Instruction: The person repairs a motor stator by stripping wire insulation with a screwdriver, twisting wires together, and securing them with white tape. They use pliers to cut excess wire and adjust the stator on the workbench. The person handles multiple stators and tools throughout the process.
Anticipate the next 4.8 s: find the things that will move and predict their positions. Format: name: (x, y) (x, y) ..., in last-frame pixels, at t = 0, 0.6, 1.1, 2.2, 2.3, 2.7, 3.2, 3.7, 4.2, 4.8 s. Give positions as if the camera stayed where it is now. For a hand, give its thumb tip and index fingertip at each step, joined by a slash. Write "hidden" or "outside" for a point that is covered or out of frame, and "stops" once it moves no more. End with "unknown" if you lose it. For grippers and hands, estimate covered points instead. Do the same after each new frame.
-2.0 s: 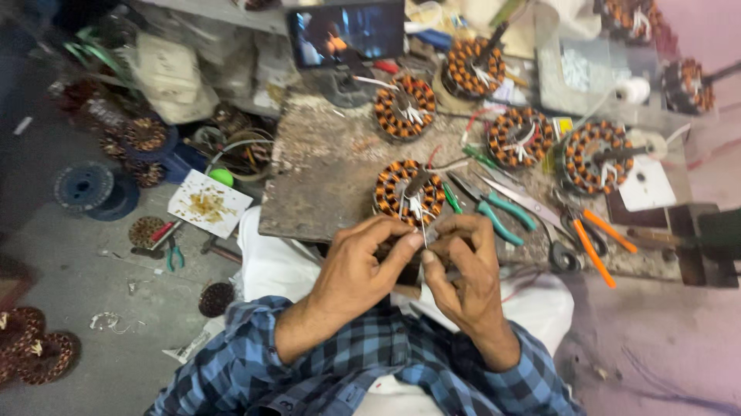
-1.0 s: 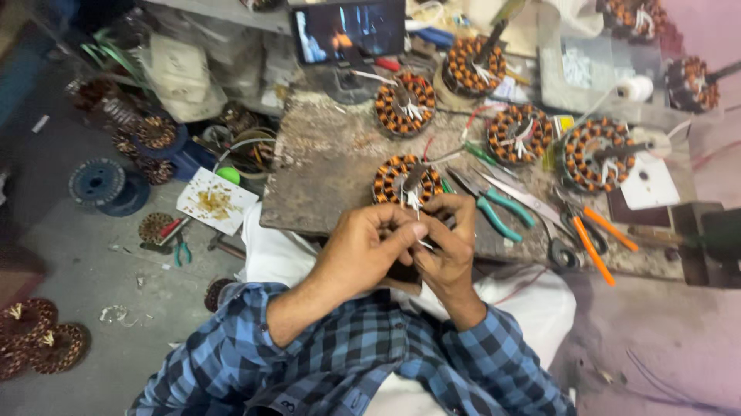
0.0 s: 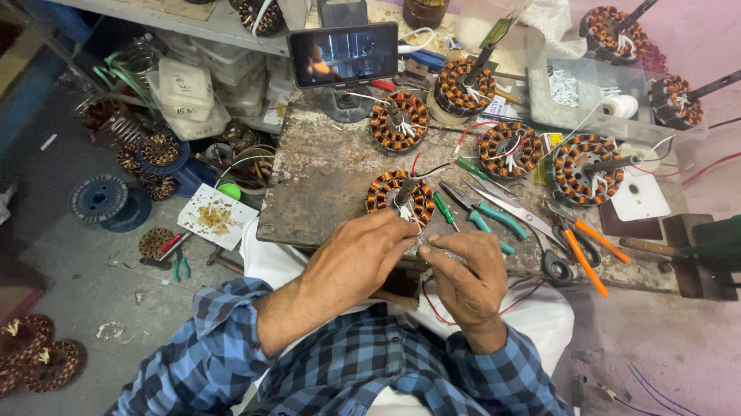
white tying string: (418, 231) (400, 221) (409, 239) (406, 234) (408, 236) (416, 224) (413, 211) (406, 212) (398, 217) (400, 218)
left hand: (410, 247)/(413, 232) (396, 260)/(403, 232) (399, 248)/(400, 241) (398, 248)/(401, 239) (396, 248)/(403, 236) (364, 238)/(397, 213) (368, 232)/(384, 201) (358, 213)/(349, 205) (380, 196)/(376, 201) (380, 199)/(370, 200)
right hand: (425, 254)/(425, 249) (417, 223)/(417, 213) (426, 238)/(431, 226) (414, 242)/(416, 235) (415, 247)/(421, 242) (446, 235)/(455, 240) (454, 215)/(457, 220) (471, 218)/(469, 221) (442, 218)/(447, 224) (450, 219)/(457, 226)

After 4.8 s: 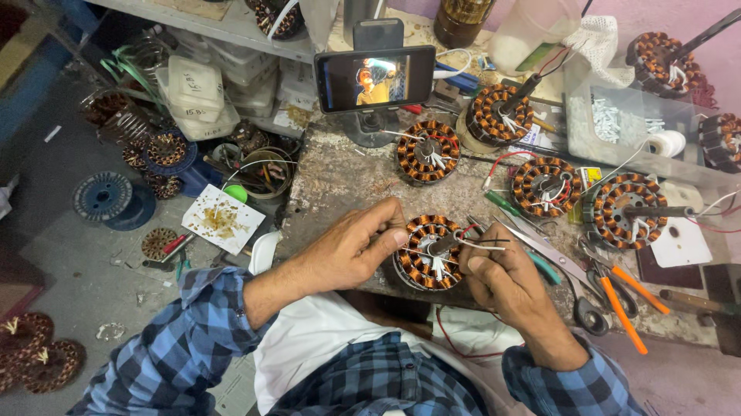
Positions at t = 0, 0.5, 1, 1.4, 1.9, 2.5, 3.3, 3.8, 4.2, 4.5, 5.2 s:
white tying string: (424, 253) (432, 245) (426, 242) (424, 246) (421, 246) (419, 241) (434, 245) (439, 253) (435, 267) (437, 272) (434, 278)
left hand: (407, 234)/(394, 233) (406, 242)/(399, 235) (393, 246)/(386, 233) (389, 249)/(383, 234) (382, 249)/(383, 215) (383, 238)/(377, 233) (387, 245)/(386, 245) (410, 261)/(413, 261) (424, 277)/(432, 274) (427, 289)/(433, 278) (429, 290)/(430, 285)
right hand: (476, 257)/(483, 264) (490, 253)/(489, 254) (494, 257)/(494, 259) (493, 260)/(492, 262) (492, 263)/(494, 265) (491, 261)/(492, 263) (493, 269)/(497, 267) (473, 291)/(477, 280) (453, 293)/(447, 279) (446, 287)/(445, 275) (444, 284)/(441, 267)

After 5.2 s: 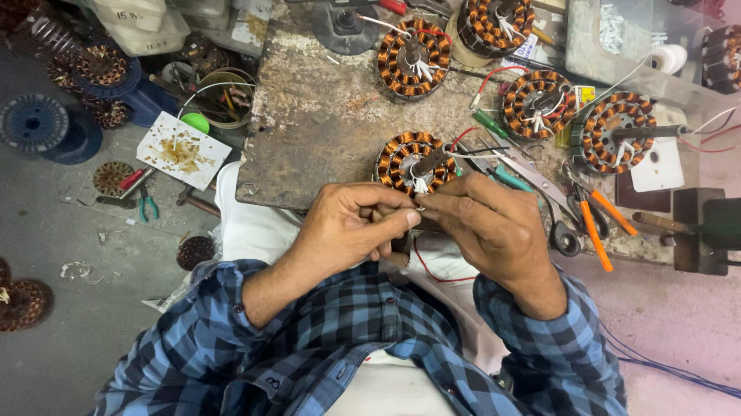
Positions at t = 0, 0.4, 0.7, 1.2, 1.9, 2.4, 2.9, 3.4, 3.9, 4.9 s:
white tying string: (418, 206) (416, 205) (418, 194) (410, 190) (415, 194) (409, 182) (419, 197) (412, 180) (411, 180) (417, 178)
left hand: (412, 219)/(413, 214) (411, 219)/(413, 212) (406, 208)/(410, 203) (405, 208)/(408, 203) (393, 195)/(398, 193) (396, 198)/(400, 194) (385, 202)/(388, 197) (347, 191)/(342, 182) (357, 168)/(368, 182) (392, 211)/(385, 200)
right hand: (429, 211)/(426, 193) (426, 212)/(421, 192) (435, 197)/(445, 174) (424, 206)/(417, 189) (426, 199)/(436, 188) (417, 202)/(417, 185) (452, 200)/(456, 189) (474, 186)/(482, 183) (463, 214)/(462, 217) (463, 204)/(465, 197)

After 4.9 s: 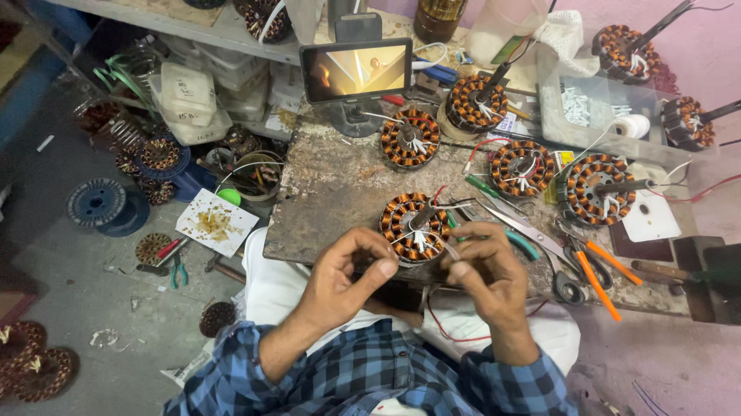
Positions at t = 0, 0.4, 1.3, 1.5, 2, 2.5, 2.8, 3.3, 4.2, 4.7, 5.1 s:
white tying string: (417, 233) (417, 233) (400, 238) (400, 236) (406, 237) (407, 245) (400, 248) (392, 247) (385, 227) (383, 228) (391, 229)
orange-handled cutting pliers: (589, 259) (589, 259) (589, 259) (589, 259) (589, 259) (589, 259) (589, 259) (589, 259) (569, 258) (581, 279) (444, 287)
left hand: (394, 262)/(389, 253) (392, 265)/(373, 217) (379, 238)/(383, 214) (378, 229)/(380, 210) (389, 229)/(389, 216) (386, 229)/(386, 218) (384, 232)/(374, 225) (384, 250)/(376, 252) (374, 230)/(369, 222) (369, 241)/(370, 228) (381, 229)/(378, 225)
right hand: (459, 257)/(460, 251) (449, 253)/(446, 224) (489, 298)/(490, 285) (473, 296)/(478, 279) (420, 270)/(422, 268) (419, 276)/(421, 276) (400, 274)/(404, 265) (373, 273)/(374, 262) (570, 280)/(586, 278) (602, 316)/(566, 294) (460, 305)/(438, 325)

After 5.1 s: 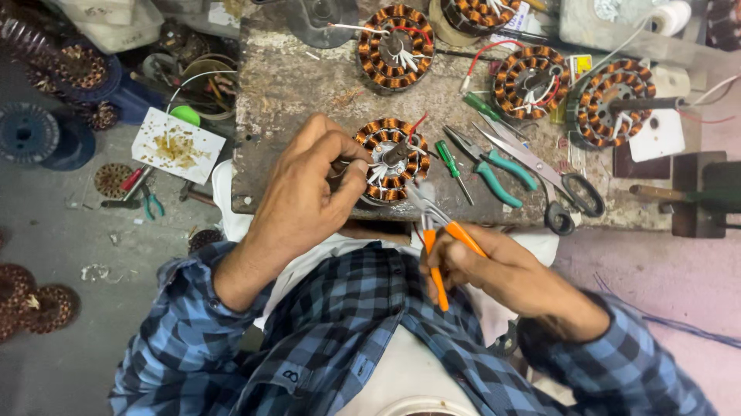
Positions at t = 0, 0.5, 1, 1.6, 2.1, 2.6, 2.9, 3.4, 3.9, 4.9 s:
copper-wound stator with red and white leads: (390, 161) (390, 161) (390, 161) (390, 161) (390, 161) (399, 165) (398, 160) (386, 152) (378, 147) (367, 156)
white tying string: (373, 165) (374, 168) (375, 169) (328, 126) hidden hidden hidden hidden hidden hidden
orange-handled cutting pliers: (439, 229) (426, 216) (427, 212) (515, 197) (476, 158) (457, 144) (453, 139) stops
left hand: (361, 165)/(357, 161) (366, 169)/(367, 164) (365, 171)/(365, 166) (313, 134)/(318, 123) (343, 118)/(347, 108) (386, 125)/(389, 112) (332, 105)/(356, 100) (398, 166)/(379, 102) (390, 138)/(386, 119) (403, 210)/(339, 103)
right hand: (456, 247)/(432, 267) (436, 223)/(425, 254) (433, 217)/(433, 251) (491, 230)/(497, 217) (461, 183)/(492, 157) (436, 166)/(461, 128) (496, 164)/(517, 137) (475, 194)/(494, 175) (455, 185)/(469, 166) (477, 185)/(495, 165)

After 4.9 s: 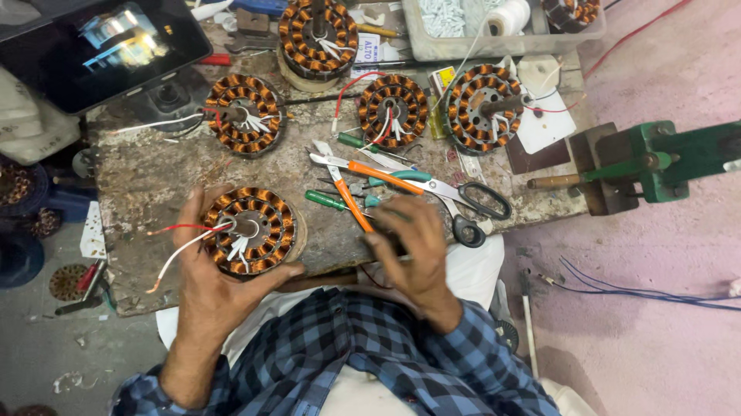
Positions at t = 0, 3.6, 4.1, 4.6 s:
copper-wound stator with long shaft: (571, 10) outside (640, 39) outside
right hand: (370, 229)/(381, 208) outside (678, 20)/(673, 7) outside

